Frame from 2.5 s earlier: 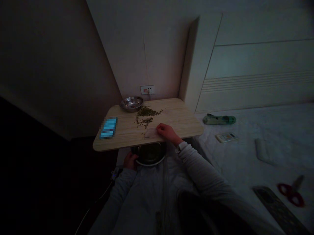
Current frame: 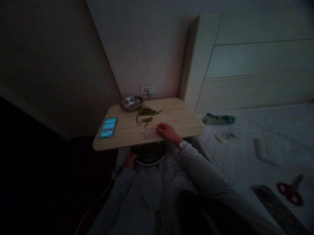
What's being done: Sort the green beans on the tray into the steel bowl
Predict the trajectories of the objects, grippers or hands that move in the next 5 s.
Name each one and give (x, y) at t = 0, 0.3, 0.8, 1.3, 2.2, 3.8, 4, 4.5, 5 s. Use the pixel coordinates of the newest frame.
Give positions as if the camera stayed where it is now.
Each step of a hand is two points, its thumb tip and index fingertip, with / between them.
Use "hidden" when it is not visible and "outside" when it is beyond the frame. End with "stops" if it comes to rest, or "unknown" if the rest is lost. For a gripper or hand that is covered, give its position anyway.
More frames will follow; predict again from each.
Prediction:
clear plastic scraper: (151, 133) (151, 133) (153, 132) (153, 132) (151, 132) (146, 136) (150, 131) (152, 131) (150, 134)
right hand: (158, 129)/(156, 130) (158, 129)/(156, 130) (160, 128)/(159, 130) (160, 128)/(159, 130) (158, 129)/(157, 130) (151, 132)/(151, 134) (156, 127)/(155, 129) (158, 127)/(157, 129) (157, 130)/(156, 131)

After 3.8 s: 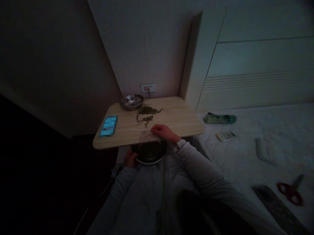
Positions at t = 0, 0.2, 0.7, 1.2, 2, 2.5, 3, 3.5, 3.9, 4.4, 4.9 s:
clear plastic scraper: (146, 135) (150, 130) (152, 130) (151, 133) (152, 130) (151, 130) (151, 130) (150, 132) (149, 133) (149, 134) (154, 126)
right hand: (152, 131)/(151, 133) (156, 126)/(156, 128) (158, 126)/(157, 128) (157, 129)/(156, 130) (158, 127)/(157, 128) (158, 128)/(157, 129) (158, 128)/(157, 129) (156, 129)/(155, 130) (156, 129)/(155, 131) (156, 131)/(153, 131) (161, 125)/(158, 125)

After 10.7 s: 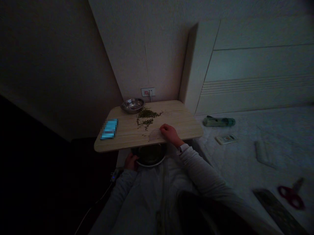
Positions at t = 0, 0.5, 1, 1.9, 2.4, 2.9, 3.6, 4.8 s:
right hand: (162, 130)/(160, 131) (160, 131)/(158, 132) (162, 128)/(159, 129) (161, 129)/(159, 130) (159, 131)/(157, 132) (159, 132)/(157, 133) (157, 137)/(155, 137) (158, 129)/(156, 129)

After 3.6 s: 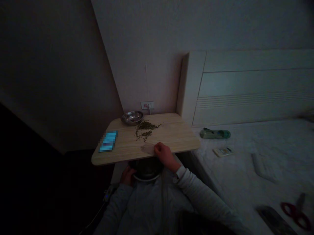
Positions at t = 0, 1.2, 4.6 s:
clear plastic scraper: (148, 148) (150, 142) (155, 140)
right hand: (156, 149)/(154, 149) (157, 141)/(155, 141) (162, 140)/(160, 141)

